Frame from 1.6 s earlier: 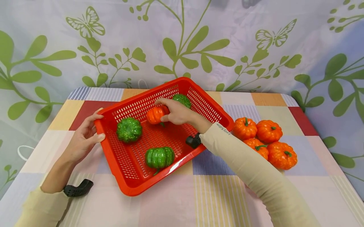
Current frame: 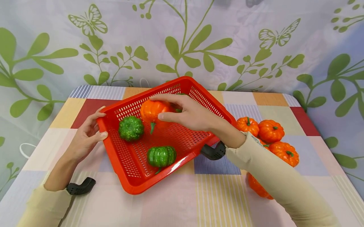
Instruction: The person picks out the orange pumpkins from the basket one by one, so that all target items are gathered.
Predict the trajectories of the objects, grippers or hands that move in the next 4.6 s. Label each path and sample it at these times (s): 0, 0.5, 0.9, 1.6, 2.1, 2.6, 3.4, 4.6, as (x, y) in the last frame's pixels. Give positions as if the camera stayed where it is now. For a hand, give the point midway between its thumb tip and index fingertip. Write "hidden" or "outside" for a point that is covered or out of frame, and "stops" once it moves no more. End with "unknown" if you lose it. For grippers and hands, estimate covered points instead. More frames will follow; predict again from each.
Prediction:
orange pumpkin: (157, 112) (175, 129) (192, 142) (224, 152) (253, 158) (291, 170) (307, 180) hidden
right hand: (156, 108) (180, 127) (199, 135) (231, 153) (260, 158) (299, 171) (315, 180) unknown

